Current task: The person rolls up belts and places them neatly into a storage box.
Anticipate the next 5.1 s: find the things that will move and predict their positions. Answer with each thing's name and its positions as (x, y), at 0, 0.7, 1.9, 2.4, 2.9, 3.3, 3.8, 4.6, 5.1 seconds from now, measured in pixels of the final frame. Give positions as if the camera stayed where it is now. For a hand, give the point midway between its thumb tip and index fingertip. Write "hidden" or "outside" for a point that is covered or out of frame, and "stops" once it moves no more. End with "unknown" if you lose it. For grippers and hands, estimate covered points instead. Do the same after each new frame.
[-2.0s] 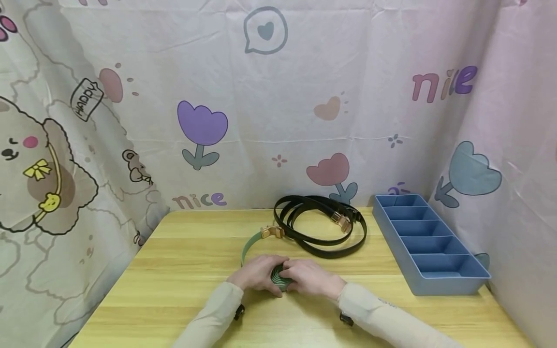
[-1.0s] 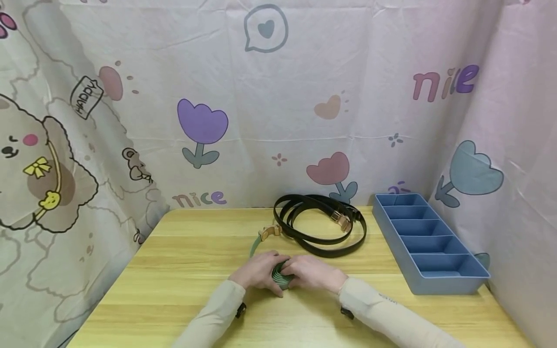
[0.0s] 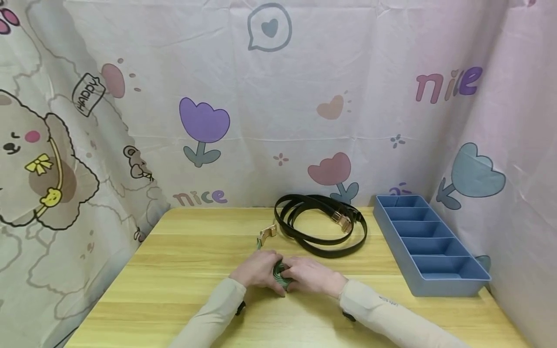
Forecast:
green belt with gold buckle: (281, 275) (279, 275) (276, 273) (280, 271) (277, 271) (275, 270) (274, 270) (283, 259) (298, 252)
left hand: (278, 284) (280, 280) (270, 278) (264, 264) (259, 256) (265, 256) (269, 261) (275, 251) (288, 240)
right hand: (280, 290) (278, 289) (275, 286) (281, 285) (276, 283) (274, 281) (274, 280) (282, 248) (292, 233)

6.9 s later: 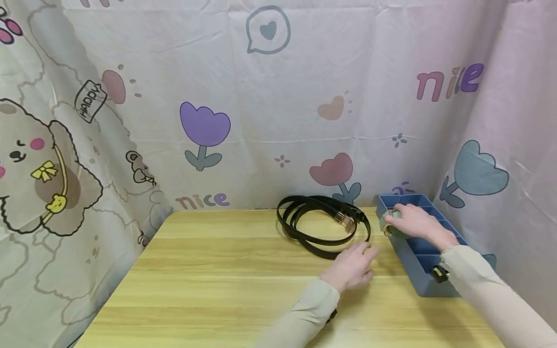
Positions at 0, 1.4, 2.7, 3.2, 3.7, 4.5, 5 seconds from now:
green belt with gold buckle: (393, 223) (423, 232) (430, 230) stops
left hand: (373, 262) (423, 298) (325, 244) (279, 219) (277, 221) (292, 230) (286, 244)
right hand: (386, 214) (402, 229) (357, 234) (339, 227) (339, 233) (337, 231) (329, 224)

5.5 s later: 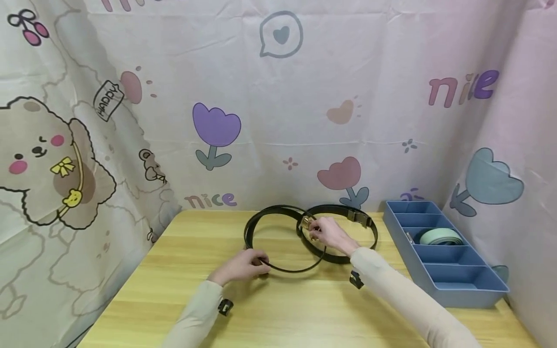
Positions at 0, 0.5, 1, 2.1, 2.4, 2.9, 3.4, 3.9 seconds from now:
black belt with gold buckle: (284, 238) (261, 249) (258, 246) (255, 249) (247, 251) (249, 251) (246, 250) (252, 246)
left hand: (264, 270) (234, 266) (221, 252) (214, 255) (207, 246) (208, 252) (213, 259) (213, 254)
right hand: (304, 236) (282, 252) (279, 249) (267, 273) (279, 268) (256, 281) (278, 282) (284, 264)

